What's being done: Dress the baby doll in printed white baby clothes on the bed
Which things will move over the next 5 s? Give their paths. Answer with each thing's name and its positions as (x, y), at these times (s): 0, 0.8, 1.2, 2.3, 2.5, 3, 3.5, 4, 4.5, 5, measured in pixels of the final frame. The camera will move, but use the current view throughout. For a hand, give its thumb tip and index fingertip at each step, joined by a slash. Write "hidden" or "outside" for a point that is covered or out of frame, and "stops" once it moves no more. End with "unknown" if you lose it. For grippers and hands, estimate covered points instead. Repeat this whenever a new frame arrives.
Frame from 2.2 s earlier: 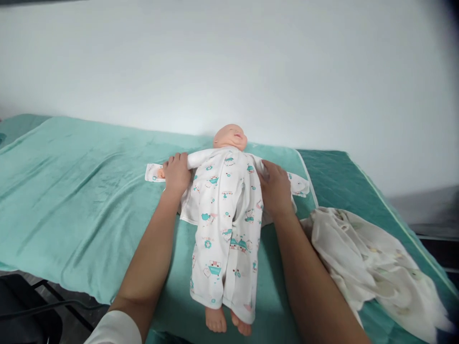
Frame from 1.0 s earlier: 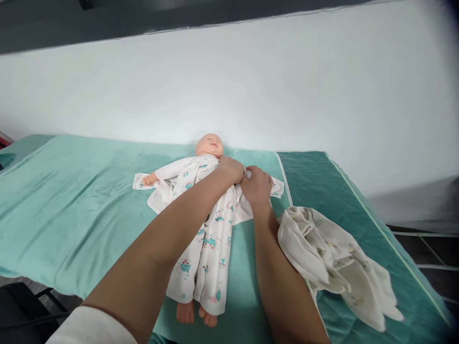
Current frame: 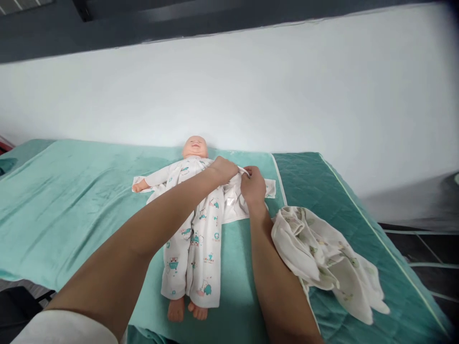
white baby pants with teal print: (194, 229) (194, 229) (194, 229) (183, 232) (181, 233) (185, 237) (186, 245) (184, 243) (186, 223) (186, 233)
left hand: (225, 178)/(229, 176) (221, 168)/(227, 162) (220, 175)/(222, 171) (189, 180)/(183, 183) (187, 181)/(182, 182) (183, 186)/(176, 193) (174, 218)/(168, 210) (173, 212)/(168, 204) (178, 191)/(174, 188) (178, 222)/(171, 215)
right hand: (246, 175)/(243, 170) (269, 180)/(269, 161) (234, 173)/(231, 164) (194, 187)/(204, 190) (206, 191)/(218, 202) (206, 208)/(218, 208) (206, 207)/(219, 211) (201, 228)/(209, 223) (206, 201)/(218, 208) (209, 209)/(213, 214)

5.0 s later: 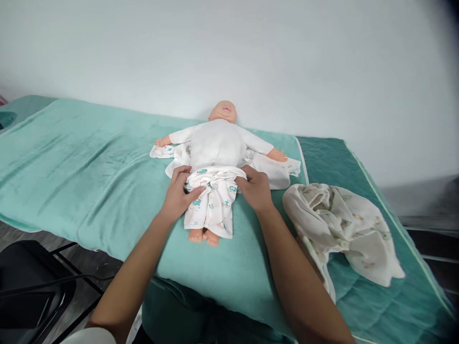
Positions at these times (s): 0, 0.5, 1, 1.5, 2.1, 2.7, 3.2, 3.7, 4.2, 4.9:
white baby pants with teal print: (212, 198) (211, 202) (208, 211) (207, 211) (204, 258) hidden hidden hidden hidden (155, 206)
left hand: (202, 188)/(194, 181) (200, 192)/(194, 188) (195, 208)/(192, 199) (194, 220)/(192, 210) (182, 277)/(179, 258) unknown
right hand: (235, 178)/(238, 183) (220, 203)/(229, 196) (218, 217)/(226, 220) (208, 241)/(221, 223) (212, 292)/(216, 258) unknown

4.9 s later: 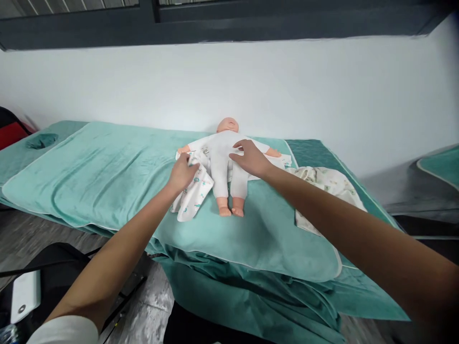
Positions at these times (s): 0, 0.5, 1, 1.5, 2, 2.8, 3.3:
baby doll with white cloth body: (227, 153) (230, 155) (222, 148) (167, 143) (154, 142) stops
white baby pants with teal print: (194, 188) (191, 189) (191, 189) (191, 189) (191, 189) (219, 173) (260, 146)
white baby shirt with teal print: (258, 170) (258, 170) (258, 170) (258, 170) (258, 170) (248, 167) (262, 170)
left hand: (198, 164)/(195, 160) (229, 157)/(228, 159) (219, 145)/(220, 150) (155, 146)/(159, 153) (144, 147)/(147, 154) (220, 164)/(224, 161) (243, 138)/(246, 128)
right hand: (230, 156)/(233, 149) (230, 134)/(243, 132) (225, 128)/(233, 126) (174, 128)/(183, 125) (172, 130)/(180, 135) (226, 149)/(225, 153) unknown

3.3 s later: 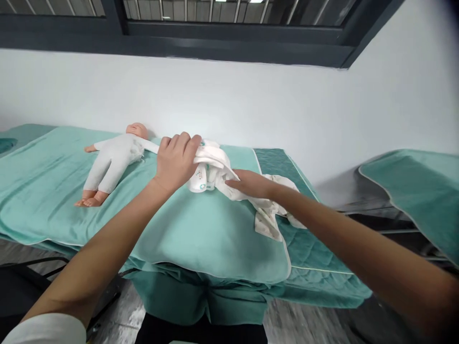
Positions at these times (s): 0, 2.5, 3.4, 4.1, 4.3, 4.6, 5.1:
white baby pants with teal print: (206, 161) outside hidden hidden hidden hidden hidden
white baby shirt with teal print: (222, 180) outside hidden hidden hidden hidden hidden
cream baby shirt with faint print: (273, 212) (273, 212) (282, 206) (235, 200) (235, 202) (232, 203) (232, 206)
crumpled cream baby pants: (251, 192) (251, 192) (256, 190) (218, 174) (223, 175) (236, 171) (239, 171)
left hand: (196, 152)/(199, 143) outside (243, 187)/(241, 180) (223, 178)/(221, 170) (226, 179)/(225, 174) (221, 172)/(215, 170) (236, 184)/(235, 180)

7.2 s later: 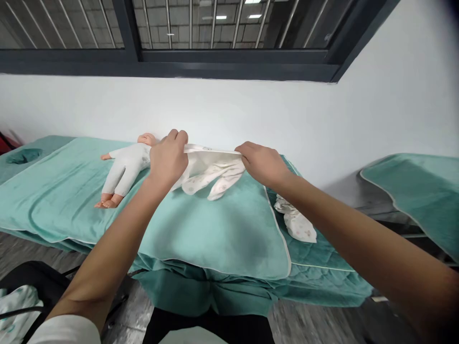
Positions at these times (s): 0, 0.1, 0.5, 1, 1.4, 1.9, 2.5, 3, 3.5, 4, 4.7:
cream baby shirt with faint print: (209, 170) (214, 171) (217, 193) (210, 199) (209, 195) (212, 183) stops
left hand: (176, 152)/(186, 145) (172, 153)/(181, 148) (178, 164)/(175, 161) (202, 188)/(204, 185) (200, 181)/(195, 171) (203, 171)/(199, 162) (204, 174)/(195, 168) (203, 183)/(196, 176) (203, 200)/(196, 189) (179, 204)/(175, 194) (171, 189)/(166, 181)
right hand: (246, 156)/(235, 156) (253, 158)/(241, 158) (272, 169)/(260, 169) (208, 191)/(206, 184) (218, 182)/(222, 174) (221, 173)/(225, 165) (218, 176)/(224, 170) (216, 186)/(222, 178) (216, 203)/(221, 193) (217, 222)/(219, 206) (255, 182)/(259, 178)

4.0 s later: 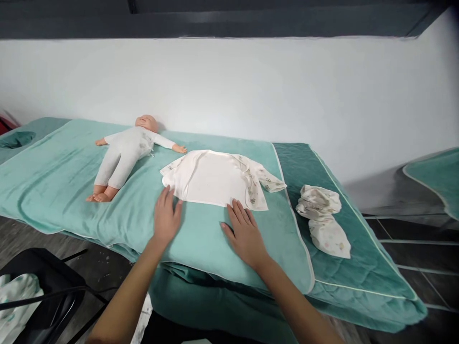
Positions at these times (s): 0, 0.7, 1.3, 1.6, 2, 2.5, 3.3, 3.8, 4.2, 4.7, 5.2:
left hand: (179, 201)/(174, 188) (170, 182)/(165, 172) (169, 181)/(165, 172) (169, 182)/(168, 173) (169, 183)/(169, 173) (169, 183)/(169, 174) (164, 170)/(160, 162) (164, 172)/(163, 167) (164, 171)/(164, 168) (168, 172)/(170, 166) (258, 199)/(250, 186)
right hand: (222, 224)/(225, 204) (272, 177)/(277, 171) (279, 184)/(284, 184) (276, 184)/(280, 181) (277, 183)/(283, 176) (290, 180)/(288, 168) (286, 183)/(285, 174) (249, 170)/(250, 169) (261, 160)/(263, 163) (257, 160)/(255, 163) (254, 160)/(256, 162)

